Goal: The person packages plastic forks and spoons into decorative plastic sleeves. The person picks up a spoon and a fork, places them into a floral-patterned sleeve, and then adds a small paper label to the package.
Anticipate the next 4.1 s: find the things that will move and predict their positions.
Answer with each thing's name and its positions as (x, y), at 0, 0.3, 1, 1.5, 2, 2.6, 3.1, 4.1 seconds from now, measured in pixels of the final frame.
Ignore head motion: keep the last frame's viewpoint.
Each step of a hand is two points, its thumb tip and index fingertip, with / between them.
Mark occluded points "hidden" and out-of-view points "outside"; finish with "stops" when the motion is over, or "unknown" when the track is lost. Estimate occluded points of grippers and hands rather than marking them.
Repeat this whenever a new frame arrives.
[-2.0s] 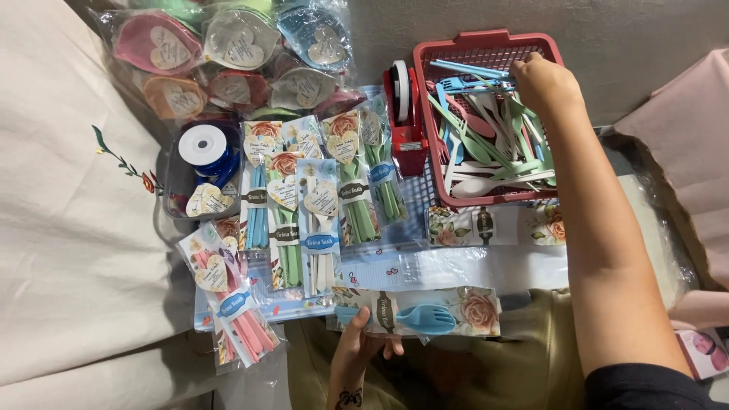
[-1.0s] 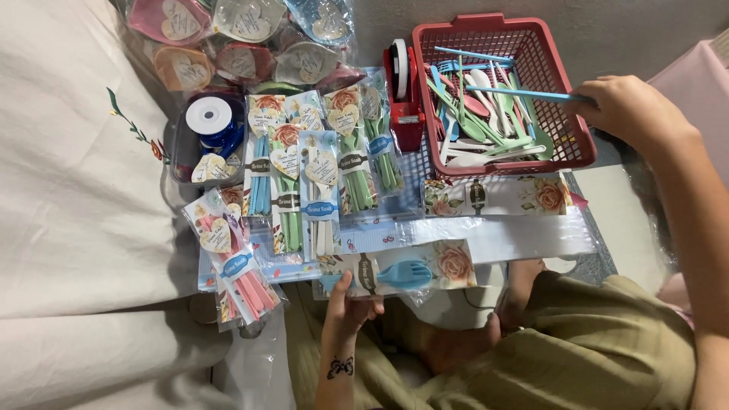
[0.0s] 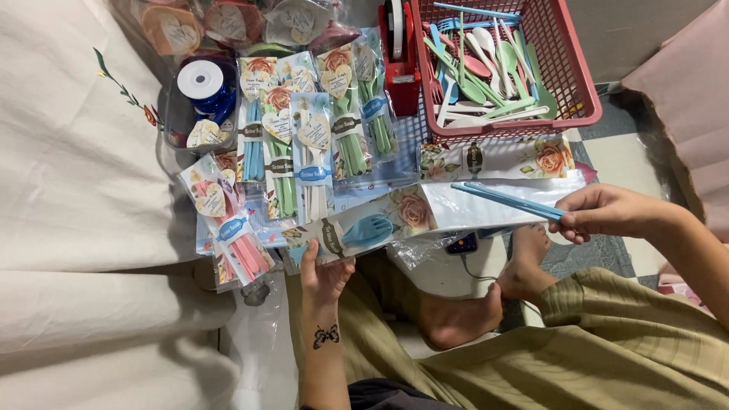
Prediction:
floral plastic sleeve with blue fork and spoon: (358, 229) (359, 229) (403, 251) (415, 258) (404, 240) (409, 239) (410, 239) (417, 242)
pair of blue plastic chopsticks: (510, 202) (492, 213) (452, 235) (447, 246) (450, 220) (442, 223) (435, 224) (435, 231)
left hand: (314, 241)/(337, 240) (318, 242)/(344, 253) (370, 248)/(392, 260) (384, 263)/(377, 293) (374, 252)/(395, 274) (379, 252)/(397, 277) (370, 256)/(393, 278) (386, 258)/(401, 257)
right hand: (567, 223)/(557, 236) (549, 228)/(545, 243) (509, 238)/(508, 251) (507, 243)/(519, 259) (513, 216)/(486, 208) (498, 214)/(489, 218) (488, 213)/(487, 201) (482, 228)/(470, 205)

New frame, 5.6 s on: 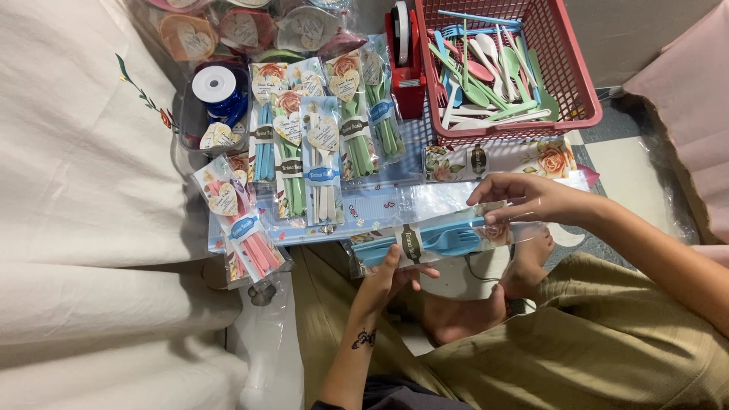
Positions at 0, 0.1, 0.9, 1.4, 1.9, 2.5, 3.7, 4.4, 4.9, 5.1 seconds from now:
floral plastic sleeve with blue fork and spoon: (431, 239) (431, 239) (476, 308) (416, 297) (378, 257) (324, 290) (315, 297) (399, 255) (399, 233) (405, 231)
pair of blue plastic chopsticks: (431, 231) (431, 231) (462, 306) (403, 298) (370, 263) (312, 291) (303, 298) hidden hidden hidden
heart-shaped paper label: hidden hidden hidden hidden hidden (208, 133) (210, 129) (444, 146) (435, 205) (438, 210)
left hand: (393, 255)/(423, 261) (392, 258)/(421, 260) (429, 317)/(454, 284) (417, 292)/(419, 283) (362, 253)/(355, 217) (315, 286)/(330, 266) (304, 286)/(321, 257) (405, 249)/(412, 227) (412, 235)/(413, 220) (416, 238)/(418, 217)
right hand: (482, 221)/(470, 204) (483, 222)/(471, 204) (485, 251)/(475, 254) (434, 165)/(429, 159) (376, 188)/(364, 179) (241, 126)/(244, 130) (212, 114)/(199, 110) (455, 133)/(437, 118) (453, 194)/(441, 190) (451, 199)/(442, 201)

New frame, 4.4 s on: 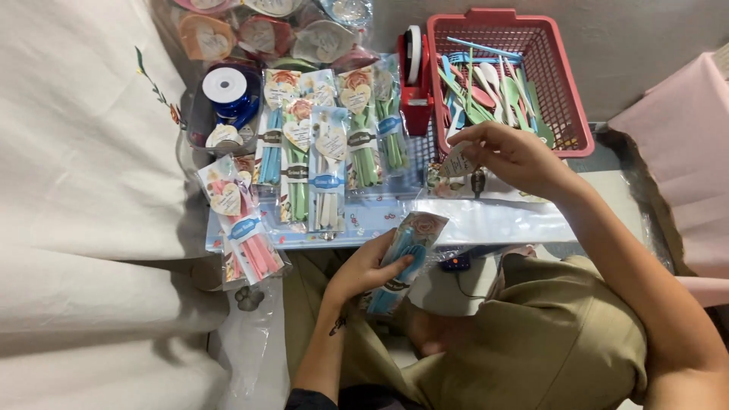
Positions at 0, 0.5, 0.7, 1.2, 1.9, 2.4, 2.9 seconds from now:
floral plastic sleeve with blue fork and spoon: (403, 264) (405, 242) (411, 241) (410, 248) (412, 259) (421, 267) (422, 273)
heart-shaped paper label: (458, 162) (447, 218) (450, 222) (445, 217) (443, 231) (445, 239) (442, 245)
left hand: (411, 259)/(417, 238) (418, 246)/(419, 231) (422, 249)/(424, 229) (418, 241)/(422, 224) (432, 252)/(425, 229) (429, 233)/(432, 216) (427, 249)/(432, 216)
right hand: (468, 150)/(451, 135) (464, 208)/(452, 204) (462, 213)/(453, 214) (463, 197)/(449, 201) (454, 223)/(450, 216) (457, 225)/(453, 219) (457, 236)/(451, 224)

